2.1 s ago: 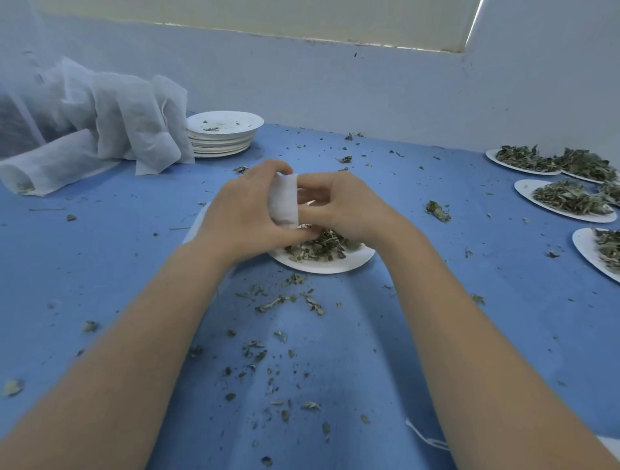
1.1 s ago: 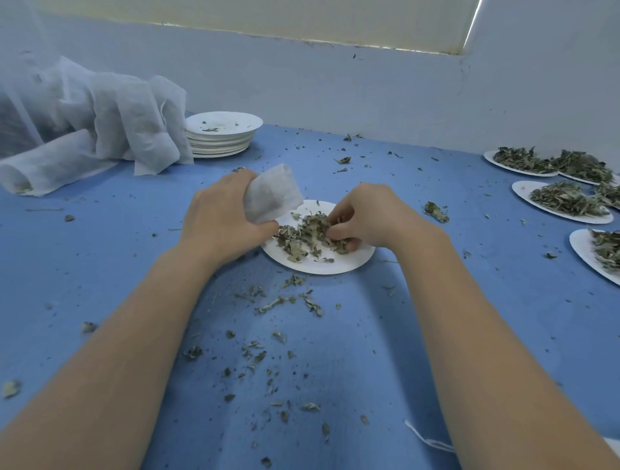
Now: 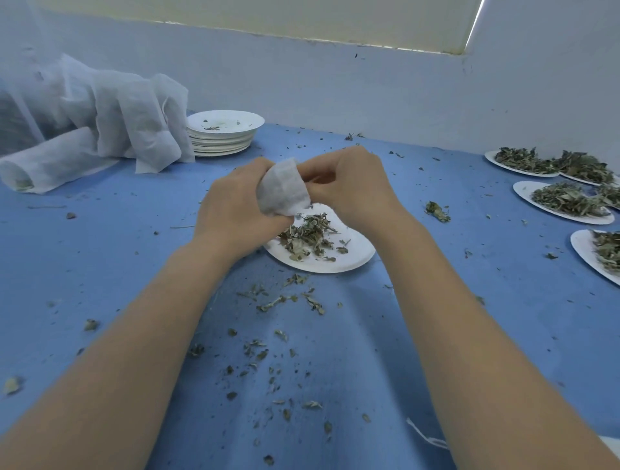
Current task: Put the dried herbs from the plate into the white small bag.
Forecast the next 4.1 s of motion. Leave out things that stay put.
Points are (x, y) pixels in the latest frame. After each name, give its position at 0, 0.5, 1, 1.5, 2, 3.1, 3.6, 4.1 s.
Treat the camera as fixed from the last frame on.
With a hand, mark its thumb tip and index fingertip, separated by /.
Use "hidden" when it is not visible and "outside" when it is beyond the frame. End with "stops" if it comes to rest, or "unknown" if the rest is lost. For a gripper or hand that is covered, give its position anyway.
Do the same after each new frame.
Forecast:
small white mesh bag: (280, 190) (287, 201) (266, 188) (269, 199) (283, 193) (244, 178) (248, 181) (260, 192)
pile of dried herbs: (308, 237) (308, 237) (306, 240) (308, 237) (310, 245) (301, 241) (318, 248) (325, 247)
left hand: (288, 210)/(280, 176) (282, 224)/(284, 181) (255, 211)/(253, 174) (253, 217)/(254, 182) (287, 221)/(278, 189) (240, 199)/(233, 165) (243, 202)/(236, 171) (254, 212)/(252, 176)
right hand: (301, 190)/(286, 182) (304, 209)/(285, 192) (309, 233)/(301, 215) (322, 212)/(313, 212) (296, 181)/(285, 171) (316, 216)/(282, 221) (336, 224)/(297, 231) (354, 222)/(332, 221)

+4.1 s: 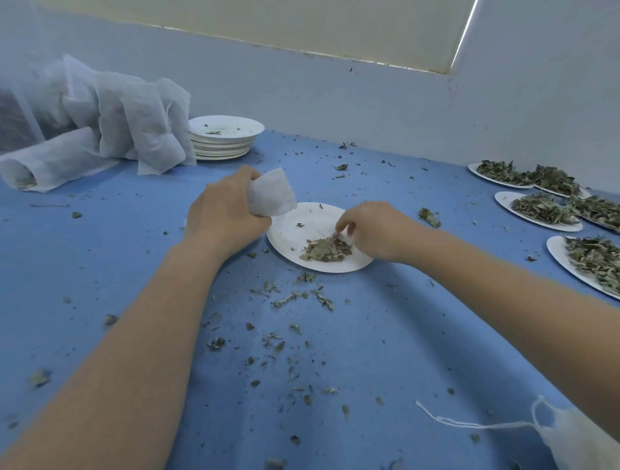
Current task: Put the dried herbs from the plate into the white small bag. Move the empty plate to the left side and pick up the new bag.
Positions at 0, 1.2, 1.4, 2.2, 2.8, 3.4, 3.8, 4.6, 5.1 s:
small white mesh bag: (268, 195) (279, 203) (285, 201) (276, 180) (282, 193) (261, 182) (161, 101) (154, 113) (138, 149)
white paper plate: (320, 237) (320, 237) (320, 237) (320, 237) (320, 237) (317, 232) (247, 139) (223, 128) (225, 127)
pile of dried herbs: (327, 249) (337, 201) (318, 192) hidden hidden hidden hidden hidden hidden
left hand: (262, 214)/(260, 180) (269, 221)/(273, 186) (279, 222)/(281, 186) (303, 202)/(287, 177) (293, 219)/(284, 182) (264, 205)/(252, 185) (197, 118)/(157, 105) (169, 140)/(115, 95) (235, 172)/(202, 131)
right hand: (355, 225)/(333, 224) (324, 199)/(317, 200) (308, 190)/(297, 191) (292, 173)/(279, 172) (304, 184)/(284, 181) (300, 266)/(344, 204) (219, 155)/(273, 135) (191, 121)/(234, 115) (227, 159)/(268, 136)

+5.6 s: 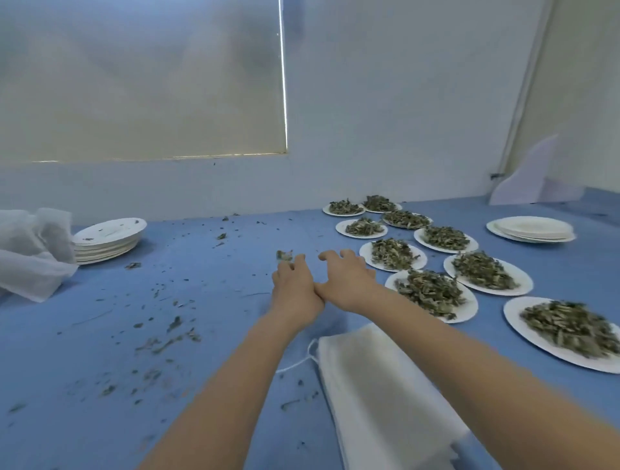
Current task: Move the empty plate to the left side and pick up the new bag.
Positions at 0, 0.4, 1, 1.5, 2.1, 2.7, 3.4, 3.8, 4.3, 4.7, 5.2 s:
white paper plate: (432, 297) (414, 295) (413, 289) (293, 270) (202, 284) (194, 288) stops
small white mesh bag: (383, 397) (383, 397) (383, 397) (383, 397) (383, 397) (383, 397) (374, 372) (375, 361) (310, 308) (276, 291) (250, 284)
pile of dried herbs: (430, 291) (438, 281) (433, 274) (292, 257) (195, 274) (187, 285) stops
left hand: (315, 290)/(302, 253) (411, 304)/(389, 269) (424, 282)/(382, 257) (288, 264)/(247, 251) (185, 299)/(145, 275) (212, 272)/(184, 262) (352, 348)/(342, 324) (348, 317)/(338, 310) (302, 245)/(292, 238) (263, 239)/(267, 240) (258, 245)/(244, 246)
right hand: (308, 282)/(321, 252) (412, 284)/(460, 280) (416, 273)/(455, 281) (275, 262)/(323, 251) (176, 288)/(227, 265) (203, 273)/(256, 251) (362, 337)/(357, 318) (360, 312)/(362, 303) (318, 262)/(316, 246) (273, 240)/(279, 244) (254, 245)/(272, 257)

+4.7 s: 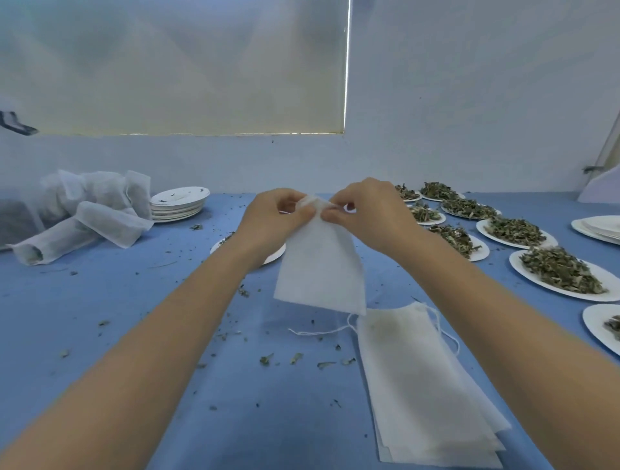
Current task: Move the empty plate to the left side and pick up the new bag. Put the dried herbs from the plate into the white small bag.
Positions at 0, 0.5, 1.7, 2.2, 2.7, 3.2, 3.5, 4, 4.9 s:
small white mesh bag: (321, 260) (299, 253) (225, 238) (227, 239) (230, 247) (231, 247) (231, 245) (234, 243) (239, 244)
pile of dried herbs: (228, 239) (228, 239) (228, 239) (228, 239) (246, 247) (245, 241) (241, 238) (240, 243) (240, 243)
left hand: (313, 202)/(316, 204) (307, 211)/(294, 209) (213, 234)/(209, 213) (220, 239)/(212, 212) (229, 245)/(223, 220) (228, 246)/(221, 222) (229, 244)/(221, 223) (233, 241)/(225, 220) (237, 243)/(232, 216)
right hand: (323, 205)/(327, 211) (304, 211)/(320, 223) (213, 209)/(208, 222) (213, 216)/(203, 223) (233, 243)/(236, 228) (241, 224)/(240, 223) (232, 223)/(230, 221) (225, 227)/(222, 225) (229, 227)/(220, 223)

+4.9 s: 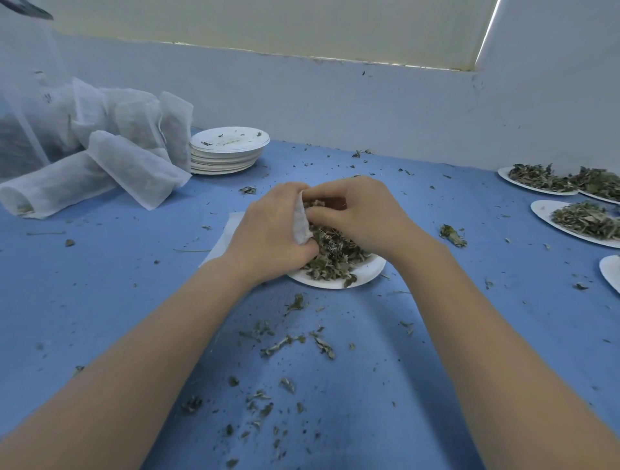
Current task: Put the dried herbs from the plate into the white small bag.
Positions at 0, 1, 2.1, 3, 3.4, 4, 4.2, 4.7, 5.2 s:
small white mesh bag: (300, 220) (299, 226) (285, 216) (295, 220) (289, 215) (297, 221) (298, 217) (289, 213) (288, 216)
pile of dried herbs: (334, 254) (334, 254) (321, 254) (329, 257) (329, 257) (329, 257) (329, 257) (323, 249) (326, 243)
left hand: (312, 238)/(308, 190) (308, 237)/(306, 200) (290, 234)/(286, 196) (308, 236)/(298, 197) (304, 231)/(294, 199) (308, 230)/(303, 199) (309, 241)/(306, 196) (294, 232)/(288, 196) (293, 236)/(287, 200)
right hand: (306, 212)/(292, 202) (295, 230)/(295, 237) (308, 252)/(312, 237) (310, 214)/(295, 213) (303, 230)/(286, 207) (302, 225)/(302, 234) (311, 224)/(289, 223) (324, 269)/(329, 243) (334, 222)/(327, 214)

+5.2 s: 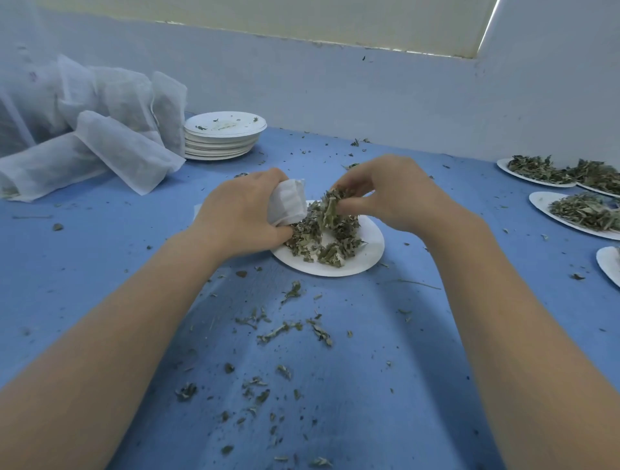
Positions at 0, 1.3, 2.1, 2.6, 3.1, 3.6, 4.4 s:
left hand: (290, 223)/(285, 186) (315, 213)/(298, 192) (309, 217)/(299, 180) (298, 219)/(290, 182) (290, 211)/(283, 175) (290, 221)/(284, 184) (306, 213)/(292, 181)
right hand: (333, 208)/(326, 200) (304, 193)/(295, 185) (319, 202)/(316, 188) (319, 256)/(332, 233) (322, 255)/(322, 232) (351, 207)/(338, 210) (308, 194)/(299, 172)

